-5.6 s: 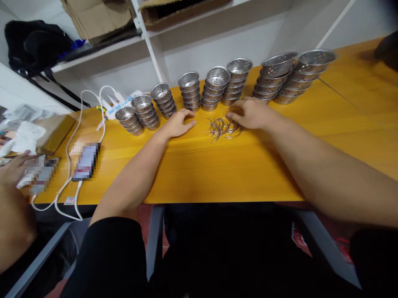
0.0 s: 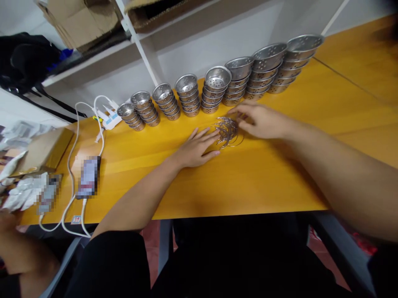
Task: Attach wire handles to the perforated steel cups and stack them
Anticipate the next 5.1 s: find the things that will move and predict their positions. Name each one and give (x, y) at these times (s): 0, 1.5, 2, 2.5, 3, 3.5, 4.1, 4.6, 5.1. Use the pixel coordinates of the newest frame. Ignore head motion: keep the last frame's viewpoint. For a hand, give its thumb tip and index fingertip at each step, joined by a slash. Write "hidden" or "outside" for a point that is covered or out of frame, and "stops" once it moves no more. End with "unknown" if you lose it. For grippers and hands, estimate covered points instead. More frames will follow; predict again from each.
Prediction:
small perforated steel cup: (126, 110) (126, 110) (126, 110) (126, 110) (126, 110) (128, 111) (126, 113) (116, 108) (197, 116)
pile of wire handles: (228, 132) (217, 132) (238, 133) (264, 128) (267, 130) (269, 139) stops
left hand: (219, 153)/(220, 137) (212, 143)/(210, 139) (205, 139)/(205, 138) (203, 136)/(203, 138) (129, 103)/(120, 107) (138, 112)/(122, 107) (139, 110)/(117, 103) (128, 108)/(102, 103) (211, 125)/(196, 101)
right hand: (233, 123)/(223, 117) (223, 139)/(209, 139) (238, 133)/(236, 134) (259, 118)/(260, 121) (257, 117)/(257, 117) (259, 115)/(258, 116) (259, 114)/(259, 114) (258, 112)/(259, 114) (257, 108)/(258, 109)

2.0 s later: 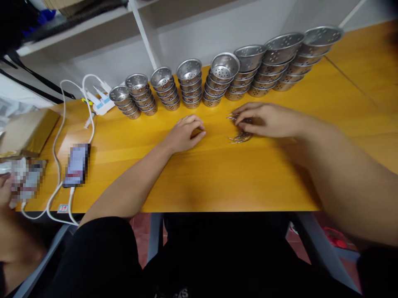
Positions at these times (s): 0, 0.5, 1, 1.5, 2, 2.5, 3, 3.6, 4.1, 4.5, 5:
small perforated steel cup: (119, 94) (119, 94) (119, 94) (122, 95) (119, 97) (108, 91) (197, 108) (192, 115) stops
pile of wire handles: (241, 130) (269, 127) (273, 130) (280, 142) stops
curved wire handle: hidden hidden hidden hidden hidden hidden hidden (263, 99) (258, 105) (250, 104) (239, 120)
left hand: (203, 133)/(203, 133) (201, 130)/(201, 132) (122, 86)/(113, 89) (133, 98)/(114, 90) (134, 95)/(109, 85) (122, 91)/(92, 83) (211, 119)/(198, 91) (204, 125)/(191, 104) (203, 131)/(190, 105) stops
right hand: (237, 129)/(235, 131) (260, 116)/(259, 119) (257, 115)/(257, 115) (259, 113)/(258, 113) (260, 111)/(260, 112) (259, 110)/(260, 111) (259, 105)/(260, 106) (258, 93)/(260, 94) (258, 90)/(261, 86) (241, 97)/(239, 97) (225, 112)/(233, 112)

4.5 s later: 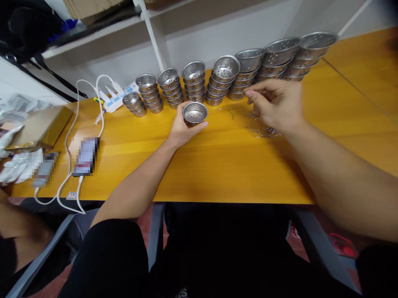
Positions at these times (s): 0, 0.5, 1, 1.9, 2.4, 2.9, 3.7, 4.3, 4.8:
small perforated steel cup: (195, 113) (196, 116) (209, 123) (214, 127) (210, 125) (209, 125) (206, 122) (197, 121) (195, 124)
curved wire handle: (250, 103) (239, 117) (224, 119) (216, 121) (215, 125) (213, 125) (208, 123) hidden hidden
left hand: (204, 126)/(191, 103) (206, 127)/(193, 105) (216, 136)/(207, 110) (224, 142)/(217, 118) (220, 142)/(215, 117) (219, 141)/(214, 116) (214, 136)/(207, 111) (205, 129)/(195, 113) (159, 92)/(143, 84)
right hand: (242, 96)/(240, 96) (226, 109)/(233, 110) (212, 116)/(221, 117) (209, 117)/(217, 118) (212, 132)/(221, 126) (211, 133)/(218, 127) (216, 132)/(203, 127) (227, 113)/(218, 106) (228, 116)/(223, 119)

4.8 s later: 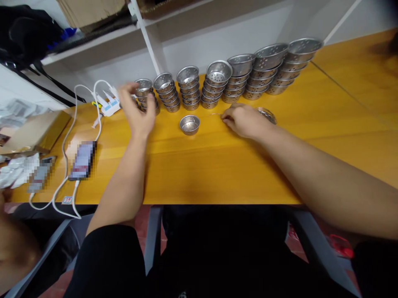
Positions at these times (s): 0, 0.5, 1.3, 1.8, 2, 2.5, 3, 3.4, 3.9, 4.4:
small perforated steel cup: (129, 104) (129, 104) (130, 106) (130, 105) (129, 106) (129, 106) (127, 104) (135, 95) (191, 112) (192, 115)
curved wire handle: (217, 115) (219, 126) (219, 139) (222, 133) (218, 130) (219, 123) (220, 123) (218, 118) (225, 111) (223, 110)
left hand: (155, 96)/(140, 89) (137, 110)/(117, 102) (138, 107)/(123, 104) (139, 101)/(129, 108) (135, 103)/(124, 111) (137, 99)/(126, 111) (134, 98)/(123, 109) (152, 100)/(125, 90) (200, 125)/(188, 98) (204, 127)/(194, 101)
right hand: (224, 119)/(219, 122) (225, 127)/(223, 126) (228, 141)/(230, 141) (231, 136)/(229, 135) (229, 133)/(222, 132) (223, 129)/(224, 127) (220, 130)/(224, 128) (218, 123)/(221, 123) (215, 107)/(220, 110) (214, 109)/(214, 107)

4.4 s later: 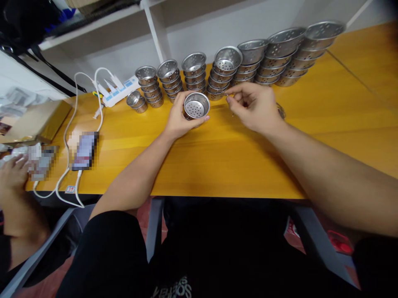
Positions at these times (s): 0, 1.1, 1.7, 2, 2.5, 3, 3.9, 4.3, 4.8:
small perforated steel cup: (197, 106) (196, 106) (206, 112) stops
curved wire handle: (229, 101) (229, 101) (221, 111) (220, 111) (211, 112) stops
left hand: (207, 119)/(198, 91) (203, 120)/(195, 92) (213, 128)/(207, 99) (215, 132)/(210, 99) (215, 130)/(209, 107) (216, 136)/(209, 108) (218, 132)/(211, 106) stops
right hand: (220, 100)/(219, 98) (219, 100)/(220, 99) (213, 108)/(208, 109) (210, 108)/(209, 107) (211, 119)/(210, 114) (211, 125)/(216, 117) stops

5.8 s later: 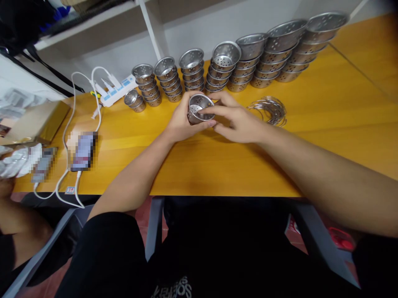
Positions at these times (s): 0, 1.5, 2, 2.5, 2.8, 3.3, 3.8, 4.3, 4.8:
small perforated steel cup: hidden (192, 118) (192, 118) (192, 118) (188, 116) (185, 113) stops
small perforated steel cup: (201, 108) (191, 106) (191, 106) (191, 106) (187, 104) (183, 101) stops
small perforated steel cup: (131, 98) (131, 98) (132, 98) (133, 99) (130, 99) (117, 91) (167, 90) (162, 89) (195, 99)
left hand: (212, 127)/(204, 94) (196, 121)/(189, 95) (131, 84)/(113, 83) (143, 99)/(126, 97) (140, 100)/(123, 98) (131, 78)/(110, 83) (185, 98)/(163, 78) (176, 97)/(159, 77) (202, 118)/(191, 84)
right hand: (206, 130)/(196, 116) (216, 109)/(210, 102) (216, 108)/(208, 103) (216, 114)/(213, 112) (201, 134)/(192, 121) (199, 135)/(191, 121) (261, 105)/(269, 106) (263, 102)/(261, 106) (275, 81)/(267, 79)

